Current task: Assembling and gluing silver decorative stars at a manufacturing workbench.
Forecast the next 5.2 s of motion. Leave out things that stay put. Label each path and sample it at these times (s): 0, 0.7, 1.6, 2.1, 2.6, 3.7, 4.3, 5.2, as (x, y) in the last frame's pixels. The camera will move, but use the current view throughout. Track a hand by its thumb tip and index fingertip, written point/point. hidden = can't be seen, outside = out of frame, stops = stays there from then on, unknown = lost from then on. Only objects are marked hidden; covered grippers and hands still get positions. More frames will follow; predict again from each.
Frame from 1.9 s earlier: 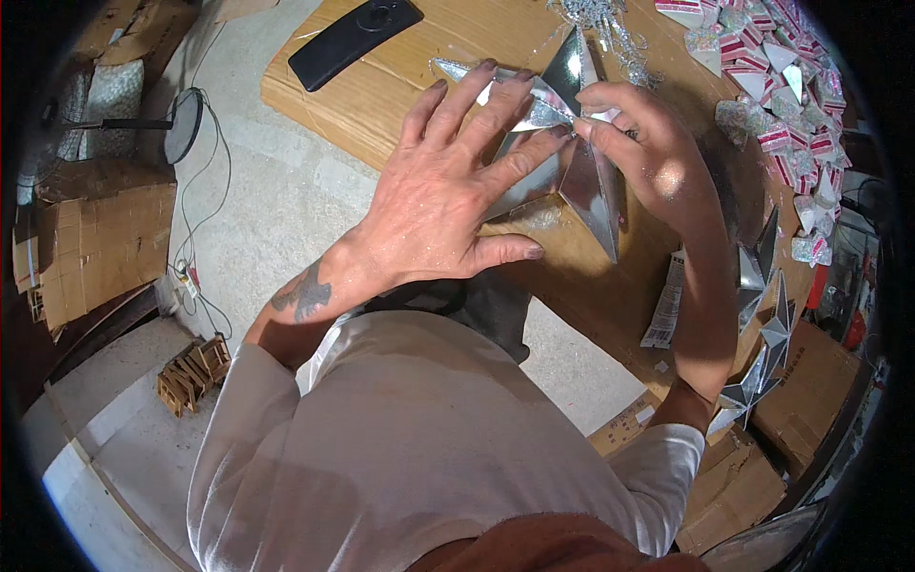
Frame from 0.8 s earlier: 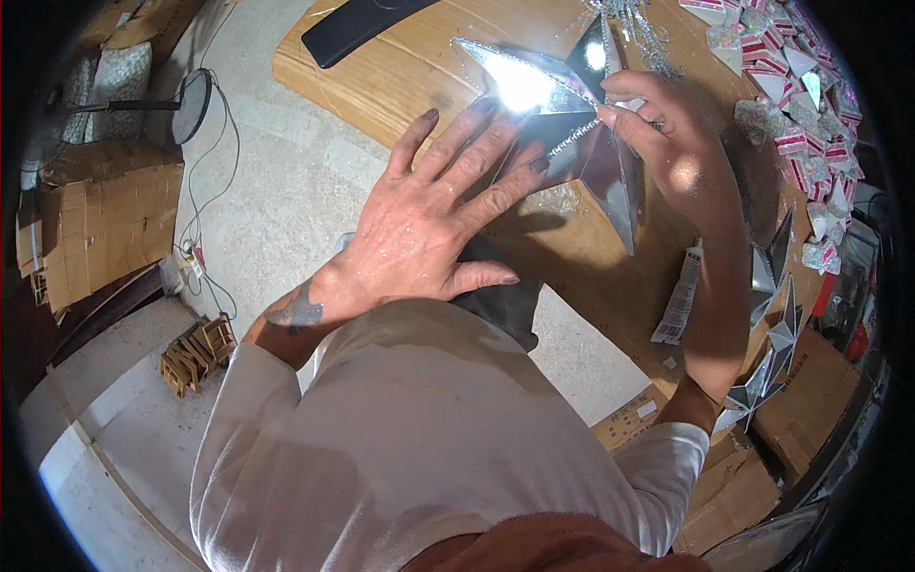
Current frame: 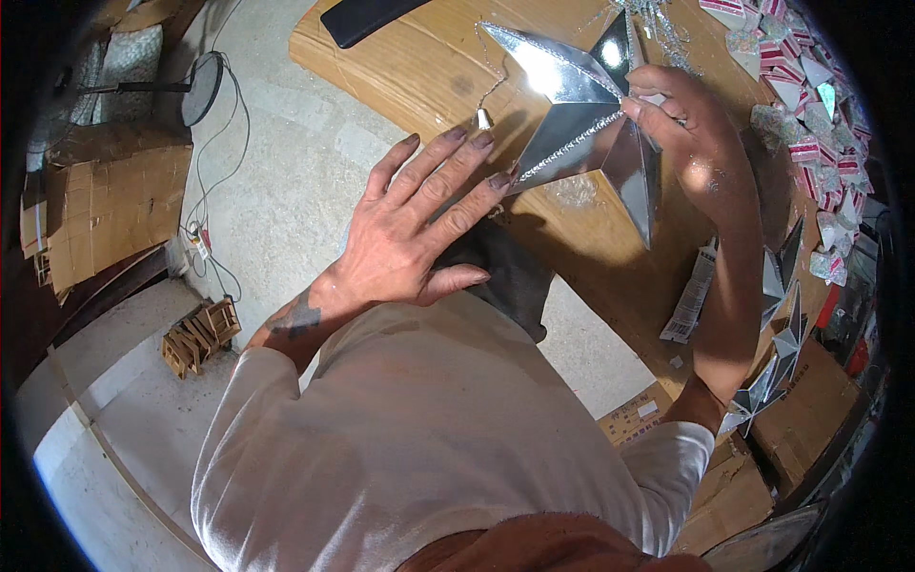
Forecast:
glue tube: (691, 296) (691, 296) (691, 296) (691, 296) (691, 296) (691, 296) (688, 292) (699, 338)
left hand: (495, 277)/(506, 183) (482, 230)/(477, 174) (494, 214)/(490, 193) (491, 230)/(494, 178) (519, 163)/(512, 85) (518, 181)/(525, 133) (573, 292)/(605, 269) (666, 330)/(698, 292)
right hand: (637, 118)/(630, 89) (642, 116)/(631, 88) (637, 113)/(629, 86) (658, 105)/(648, 93) (701, 117)/(682, 113) (699, 304)/(706, 304) (658, 289)/(692, 287) (650, 297)/(689, 297)

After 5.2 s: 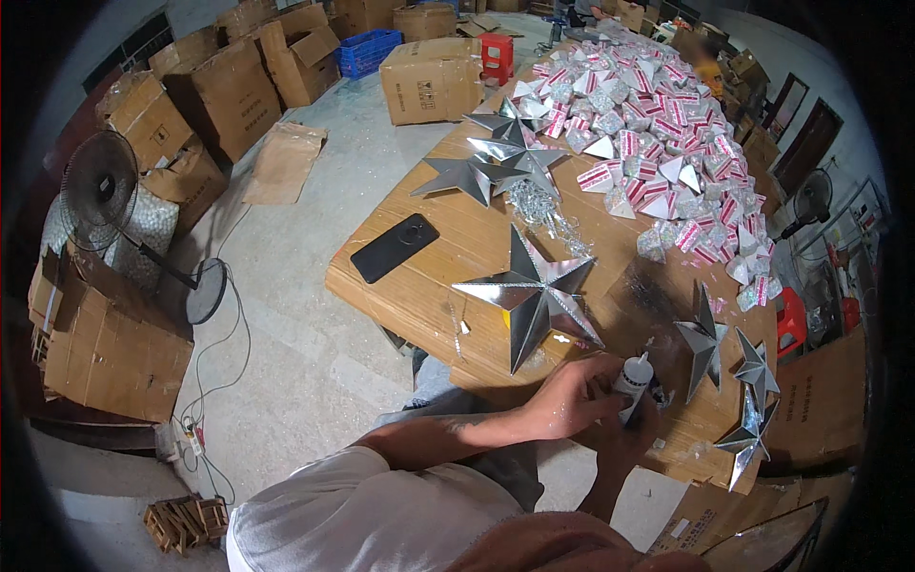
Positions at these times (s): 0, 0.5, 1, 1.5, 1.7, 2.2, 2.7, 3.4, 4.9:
glue tube: (632, 386) (621, 379) (628, 373) (656, 352) (635, 335) (596, 303) (584, 291) (591, 294) (578, 296)
left hand: (619, 406)/(629, 372) (616, 373)/(620, 363) (620, 364)/(616, 371) (521, 377)/(516, 350) (519, 394)/(502, 349) (525, 383)/(504, 347) stops
right hand: (608, 404)/(638, 390) (587, 400)/(609, 373) (622, 372)/(611, 350) (667, 364)/(666, 338) (641, 342)/(653, 317) (598, 309)/(610, 292) (596, 303)/(605, 289) (593, 309)/(604, 293) (591, 312)/(602, 296)

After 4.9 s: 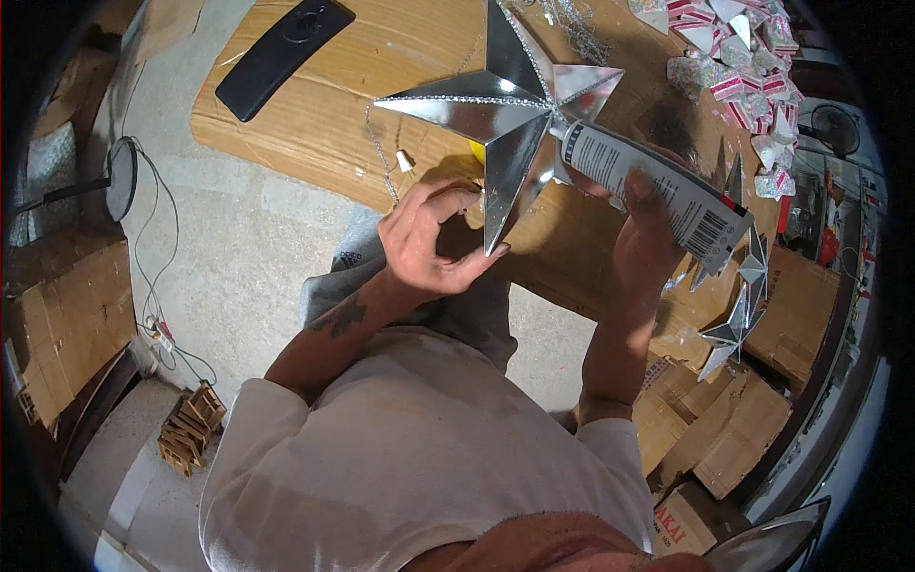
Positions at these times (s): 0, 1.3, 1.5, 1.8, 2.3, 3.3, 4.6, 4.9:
glue tube: (653, 187) (659, 182) (656, 182) (655, 186) (654, 193) (636, 221) (622, 245) (616, 253)
right hand: (631, 176)/(645, 148) (636, 169)/(644, 143) (636, 171)/(643, 143) (632, 171)/(644, 147) (628, 181)/(641, 155) (608, 219)/(630, 185) (591, 245)/(607, 209) (589, 254)/(604, 218)

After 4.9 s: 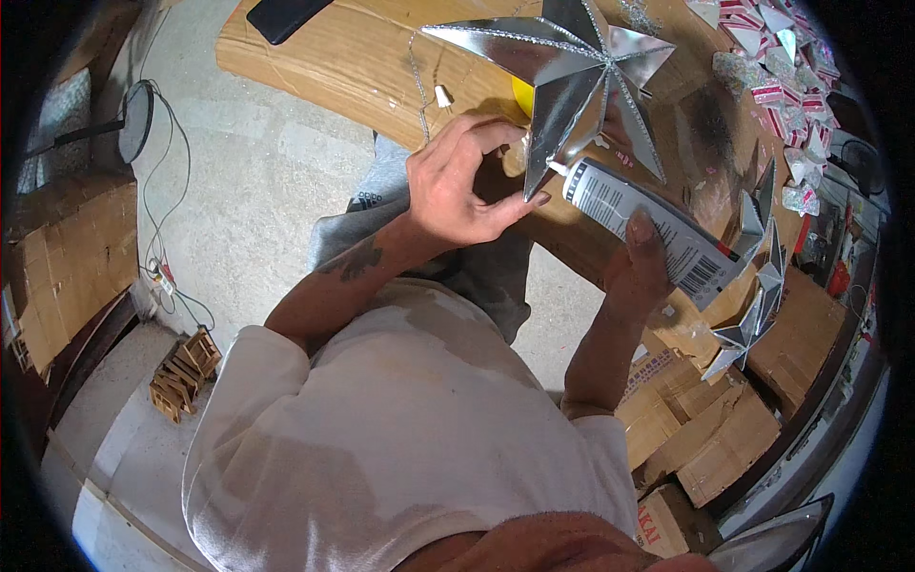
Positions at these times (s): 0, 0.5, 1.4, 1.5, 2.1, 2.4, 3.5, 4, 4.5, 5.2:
glue tube: (652, 225) (646, 236) (629, 244) (628, 244) (629, 248) (633, 246) (652, 229) (656, 219) (659, 215) (673, 198)
right hand: (626, 220)/(643, 188) (624, 232)/(639, 202) (618, 243)/(624, 215) (614, 245)/(622, 216) (616, 250)/(625, 225) (622, 238)/(628, 212) (632, 222)/(646, 198) (637, 212)/(648, 189) (635, 208)/(645, 182) (654, 189)/(661, 163)

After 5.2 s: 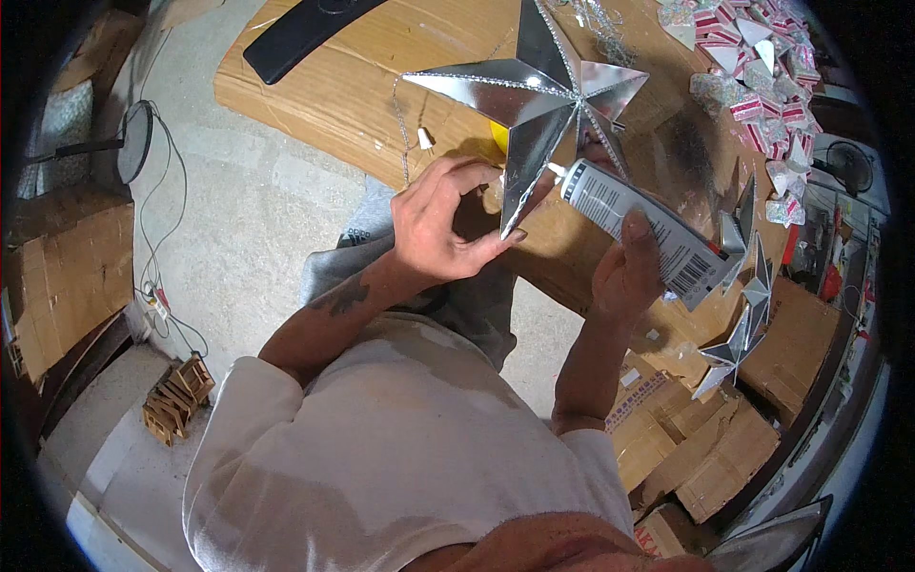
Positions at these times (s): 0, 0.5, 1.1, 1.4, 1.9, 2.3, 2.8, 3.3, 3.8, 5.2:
glue tube: (646, 226) (658, 210) (668, 192) (668, 186) (666, 184) (661, 197) (656, 197) (679, 245) (642, 336) (614, 337)
small white glue cap with pin: (425, 139) (425, 139) (425, 139) (425, 139) (425, 139) (425, 139) hidden hidden hidden (496, 207)
left hand: (517, 227)/(491, 168) (516, 228)/(491, 174) (515, 228)/(491, 174) (515, 229)/(490, 174) (516, 228)/(489, 172) (515, 238)/(490, 179) (452, 197)/(444, 165) (430, 159)/(438, 145) (397, 154)/(407, 146) (484, 197)/(479, 189)
right hand: (626, 219)/(635, 192) (636, 200)/(666, 184) (651, 179)/(666, 164) (652, 171)/(666, 158) (648, 174)/(658, 161) (658, 183)/(637, 166) (673, 209)/(650, 188) (702, 251)/(686, 232) (648, 353)/(641, 335) (620, 361)/(607, 349)

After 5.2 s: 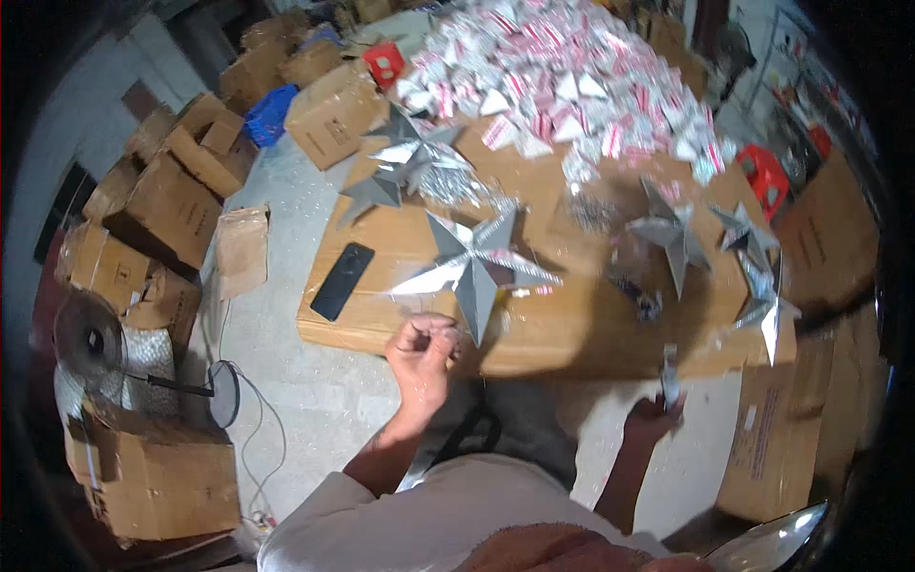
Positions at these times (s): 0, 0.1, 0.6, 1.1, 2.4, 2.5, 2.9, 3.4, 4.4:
glue tube: (669, 383) (673, 407) (647, 336) (605, 346) (605, 350) (605, 350) (604, 349) (606, 351) (603, 362)
small white glue cap with pin: (457, 330) (463, 330) (531, 299) (520, 313) (522, 318) (523, 319) (522, 319) (522, 322) (542, 341)
left hand: (446, 328)/(444, 326) (453, 326)/(450, 323) (518, 298)/(519, 293) (510, 308)/(510, 298) (513, 316)/(512, 307) (513, 316)/(512, 308) (513, 317)/(513, 310) (513, 320)/(513, 312) (533, 338)/(534, 329)
right hand: (687, 396)/(672, 396) (689, 407)/(673, 408) (668, 340)/(650, 325) (618, 347)/(617, 324) (614, 351)/(617, 327) (614, 350)/(617, 327) (614, 350)/(615, 326) (613, 352)/(617, 328) (606, 359)/(605, 336)

